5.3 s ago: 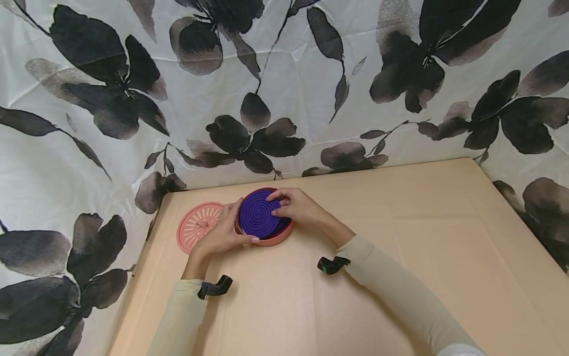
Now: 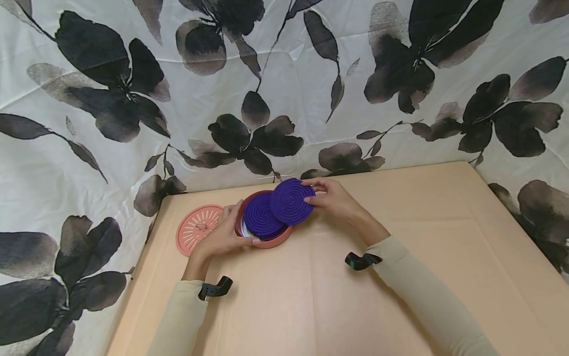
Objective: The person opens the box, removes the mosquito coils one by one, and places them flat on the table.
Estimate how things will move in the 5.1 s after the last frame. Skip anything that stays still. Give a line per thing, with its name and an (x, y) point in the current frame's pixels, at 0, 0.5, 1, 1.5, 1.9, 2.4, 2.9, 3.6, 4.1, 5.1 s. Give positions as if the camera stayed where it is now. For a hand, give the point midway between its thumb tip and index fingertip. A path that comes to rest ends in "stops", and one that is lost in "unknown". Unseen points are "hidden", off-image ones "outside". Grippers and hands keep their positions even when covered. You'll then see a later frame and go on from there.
purple mosquito coil: (293, 202) (300, 200) (310, 194) (314, 191) (314, 196) (313, 196) (313, 194) (313, 192) (314, 195) (316, 197)
right hand: (301, 193) (310, 191) (319, 184) (322, 183) (322, 186) (324, 186) (326, 186) (327, 184) (328, 187) (332, 188)

